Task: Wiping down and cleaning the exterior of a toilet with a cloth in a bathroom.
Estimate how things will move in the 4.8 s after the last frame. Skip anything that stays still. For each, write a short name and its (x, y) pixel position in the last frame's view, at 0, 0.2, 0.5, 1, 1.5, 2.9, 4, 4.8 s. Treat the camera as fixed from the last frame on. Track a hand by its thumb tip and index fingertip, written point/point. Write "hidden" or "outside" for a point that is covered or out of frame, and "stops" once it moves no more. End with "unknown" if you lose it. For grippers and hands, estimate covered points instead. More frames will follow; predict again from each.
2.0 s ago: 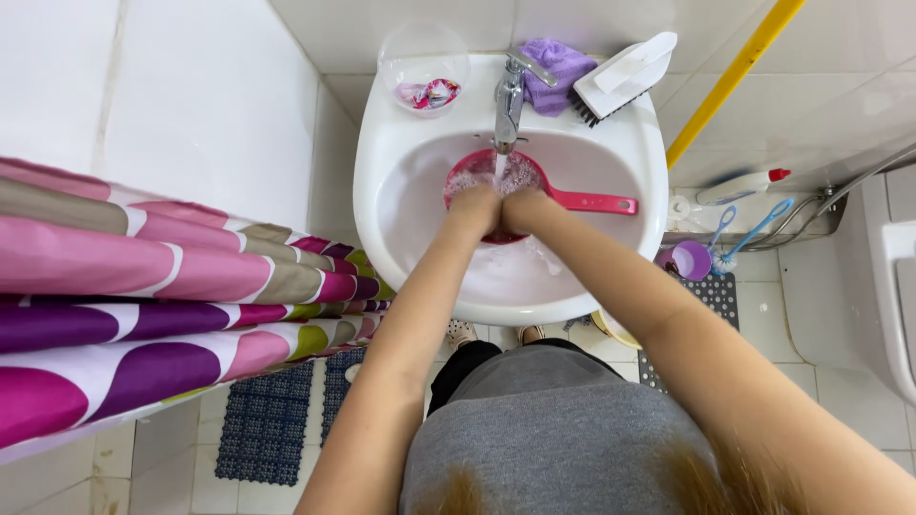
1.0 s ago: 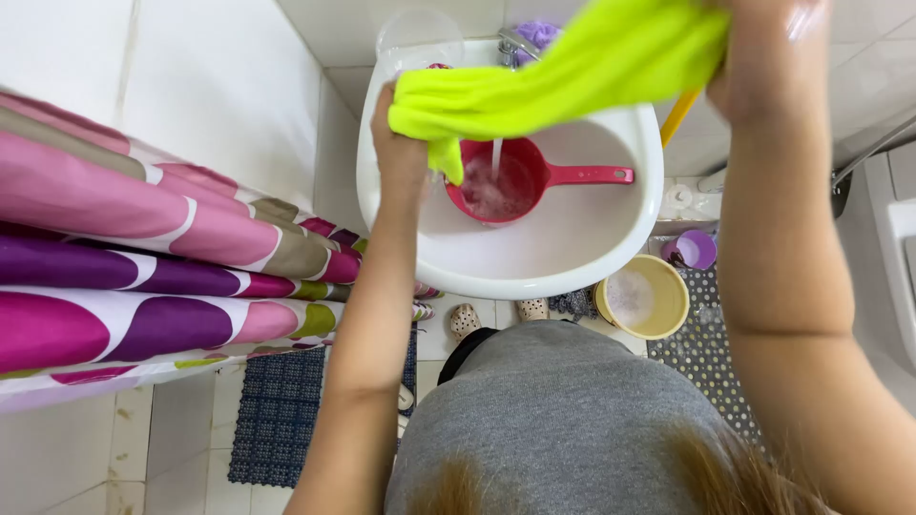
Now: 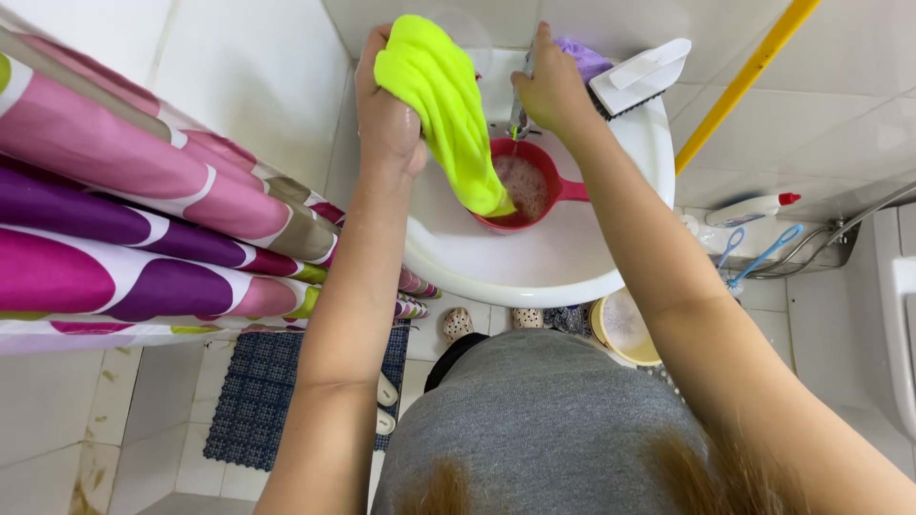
neon yellow cloth: (441, 107) (461, 111) (482, 149) (469, 180) (470, 179) (515, 132) hidden hidden
left hand: (414, 50)/(418, 35) (437, 55)/(435, 38) (444, 107)/(446, 91) (413, 202)/(448, 178) (481, 155)/(472, 142) (523, 140)/(534, 136) (569, 181)/(580, 180) (569, 215)/(552, 213)
right hand: (519, 78)/(548, 24) (532, 122)/(521, 113) (535, 148)/(508, 143) (526, 150)/(482, 142) (520, 169)/(474, 179) (474, 217)/(473, 198) (519, 209)/(523, 188) (515, 221)/(525, 212)

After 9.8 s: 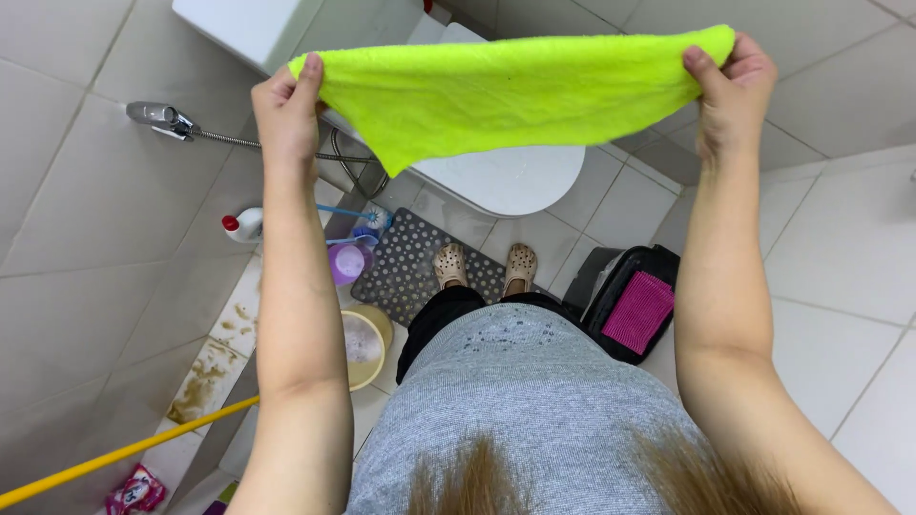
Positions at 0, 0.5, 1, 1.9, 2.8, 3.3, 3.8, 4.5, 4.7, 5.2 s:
neon yellow cloth: (504, 94) (508, 92) (534, 148) outside outside outside outside outside (356, 45) (400, 67)
left hand: (317, 63)/(334, 82) (374, 46)/(365, 40) (514, 136)/(517, 125) (291, 87)/(223, 23) (296, 73)/(212, 17) (284, 99)/(225, 28) (285, 68)/(206, 0) outside outside outside
right hand: (683, 53)/(690, 47) (662, 46)/(670, 29) (559, 171)/(559, 101) (254, 50)/(248, 22) outside (254, 50)/(244, 23) outside outside (353, 37)/(378, 29) (415, 56)/(415, 59)

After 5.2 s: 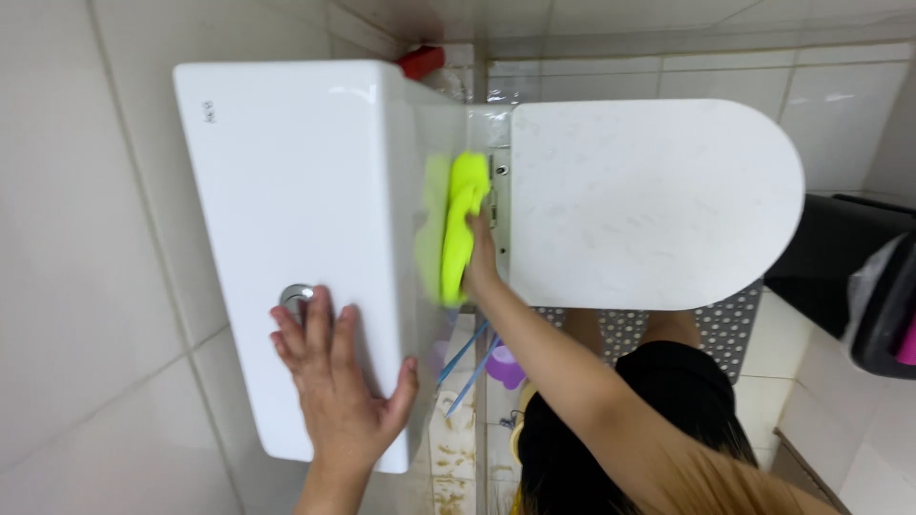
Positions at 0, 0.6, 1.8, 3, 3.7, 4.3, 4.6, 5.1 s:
neon yellow cloth: (464, 222) (566, 255) (650, 82) (621, 258) (778, 98) (675, 374) (630, 442) (609, 453)
left hand: (406, 357)/(341, 306) (481, 386)/(459, 362) (588, 319)/(521, 292) (546, 321)/(510, 285) (560, 321)/(516, 284) (614, 376)/(641, 331) (593, 452)/(586, 433) (583, 511)/(583, 491)
right hand: (477, 205)/(471, 191) (557, 320)/(557, 307) (652, 100)/(660, 78) (648, 316)/(648, 302) (793, 116)/(790, 100) (754, 416)/(740, 393) (676, 451)/(662, 418) (589, 425)/(582, 415)

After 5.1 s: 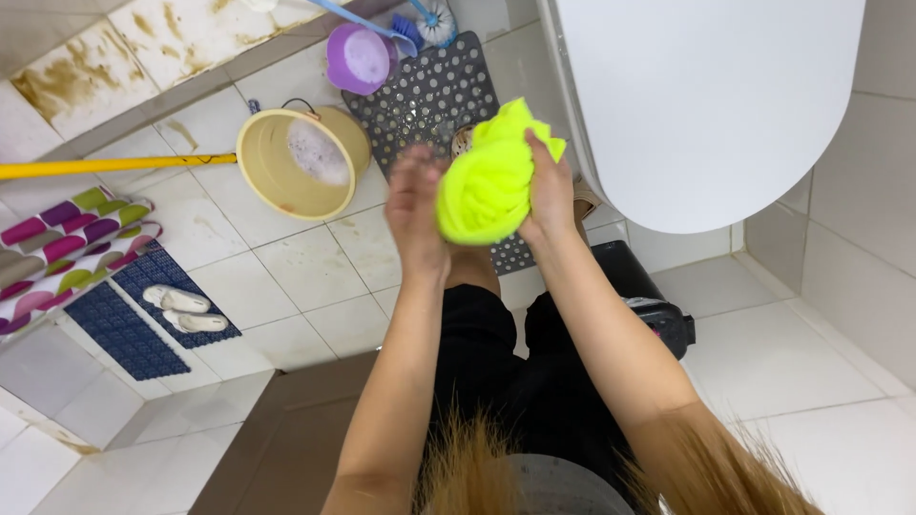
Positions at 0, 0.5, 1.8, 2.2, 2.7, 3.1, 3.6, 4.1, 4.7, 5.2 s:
neon yellow cloth: (494, 179) (436, 218) hidden (535, 166) (637, 181) (701, 200) (706, 191) (731, 179) (704, 66) (607, 10)
left hand: (450, 174)/(455, 168) (424, 147)/(473, 162) (501, 159)/(495, 150) (555, 136)/(542, 131) (633, 182)/(593, 120) (665, 188)/(671, 172) (641, 191)/(642, 183) (647, 216)/(662, 183) (660, 148)/(666, 88) (601, 115)/(574, 65)
right hand: (530, 137)/(514, 131) (417, 227)/(443, 224) (436, 217)/(431, 208) (517, 231)/(530, 223) (651, 186)/(665, 176) (763, 209)/(782, 200) (774, 213)/(783, 199) (752, 177)/(824, 157) (698, 42)/(764, 12) (578, 52)/outside

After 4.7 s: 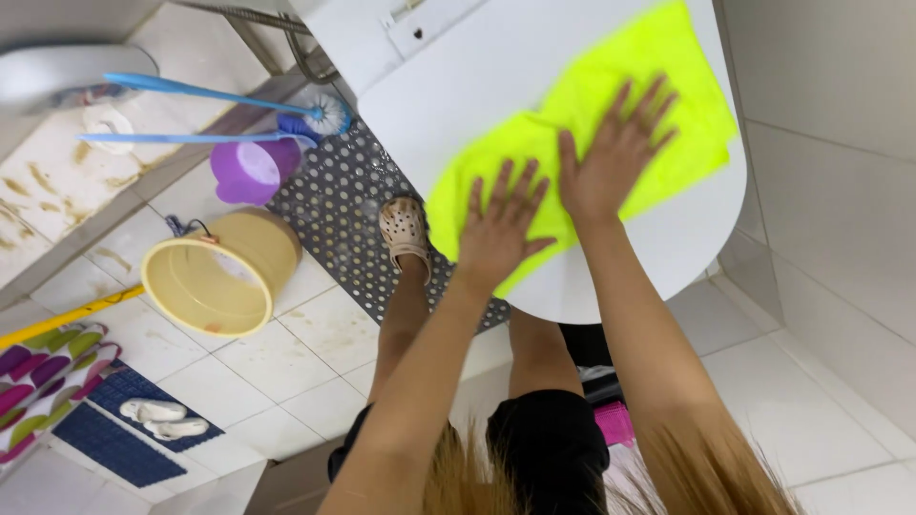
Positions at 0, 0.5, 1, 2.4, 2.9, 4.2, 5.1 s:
neon yellow cloth: (580, 150) (446, 115) (538, 78) (473, 100) (468, 57) (399, 38) (416, 12)
left hand: (556, 243)/(545, 178) (477, 221)/(426, 177) (582, 122)/(582, 27) (455, 149)/(456, 73) (436, 47)/outside (394, 79)/(386, 35) (483, 17)/outside
right hand: (564, 126)/(631, 83) (425, 165)/(413, 99) unknown

